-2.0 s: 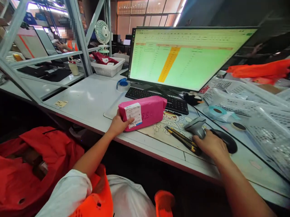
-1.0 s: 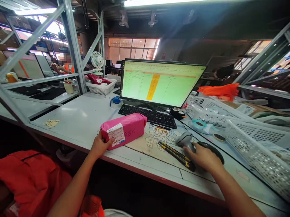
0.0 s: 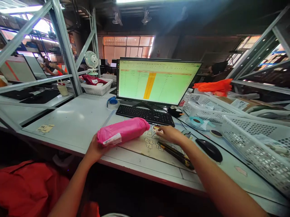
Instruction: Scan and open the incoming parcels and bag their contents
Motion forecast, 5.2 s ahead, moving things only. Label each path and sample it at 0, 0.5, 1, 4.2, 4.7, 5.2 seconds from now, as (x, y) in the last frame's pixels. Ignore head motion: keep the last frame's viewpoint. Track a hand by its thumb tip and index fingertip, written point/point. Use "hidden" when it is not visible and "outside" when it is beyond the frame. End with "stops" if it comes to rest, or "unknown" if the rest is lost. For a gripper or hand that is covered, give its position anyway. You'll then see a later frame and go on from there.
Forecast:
pink plastic mailer parcel: (123, 131) (121, 138) (122, 138) hidden hidden hidden
grey barcode scanner: (187, 135) (187, 135) (187, 135) (184, 140) (177, 141) (182, 133)
yellow and black utility knife: (176, 154) (152, 135) (133, 137) (167, 151) stops
white product box with black logo: hidden hidden hidden (128, 126) (125, 126) (118, 127)
left hand: (109, 142)/(105, 132) (108, 141)/(104, 127) (112, 144)/(104, 129) (126, 139)/(114, 130) (124, 138)/(113, 130) (116, 139)/(105, 131)
right hand: (157, 133)/(158, 131) (152, 135)/(148, 129) (140, 138)/(132, 138) (183, 150)/(188, 152) (178, 152)/(179, 152) unknown

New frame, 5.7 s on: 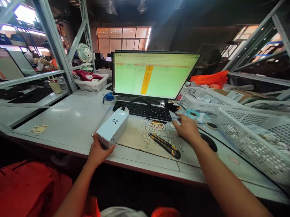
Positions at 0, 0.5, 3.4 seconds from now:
grey barcode scanner: (182, 121) (194, 138) (194, 138)
large orange sack: (32, 192) (32, 192) outside
left hand: (112, 144)/(100, 132) (112, 143)/(100, 134) (34, 192)/(28, 190)
right hand: (173, 120)/(175, 116) (155, 118)/(153, 114) unknown

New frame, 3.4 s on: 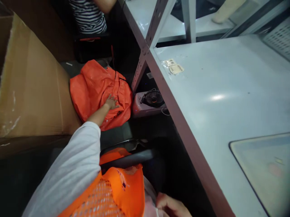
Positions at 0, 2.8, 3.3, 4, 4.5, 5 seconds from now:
large orange sack: (101, 95) (163, 191) stops

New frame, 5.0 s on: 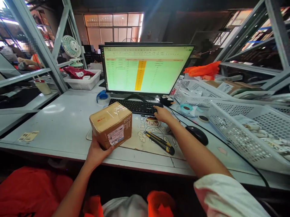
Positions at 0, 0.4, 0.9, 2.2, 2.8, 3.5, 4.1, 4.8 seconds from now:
yellow and black utility knife: (160, 142) (160, 142) (155, 135) (146, 131) (138, 133) (142, 139) (148, 153) (160, 176)
taped brown cardboard box: (111, 125) (114, 125) (110, 128) (115, 132) (102, 123) (105, 121) (114, 130) (119, 136)
left hand: (112, 145)/(97, 129) (111, 143)/(91, 126) (102, 139)/(96, 109) (103, 141)/(98, 124) (104, 131)/(101, 110) (102, 132)/(88, 109) (101, 141)/(94, 115) (125, 138)/(121, 127)
right hand: (155, 115)/(153, 109) (151, 113)/(149, 109) (155, 137)/(151, 131) (145, 135)/(140, 124) (137, 131)/(135, 116) (138, 125)/(130, 112) unknown

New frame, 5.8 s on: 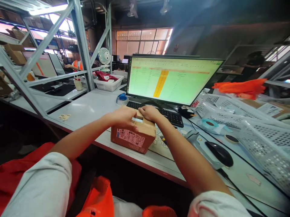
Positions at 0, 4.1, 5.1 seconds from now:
grey barcode scanner: (202, 148) (202, 148) (195, 133)
white product box with swirl print: hidden (137, 128) (142, 140)
left hand: (138, 131)/(135, 121) (129, 131)/(126, 126) (129, 139)/(137, 135)
right hand: (139, 108)/(141, 114) (204, 153)/(205, 136) (193, 141)/(197, 142)

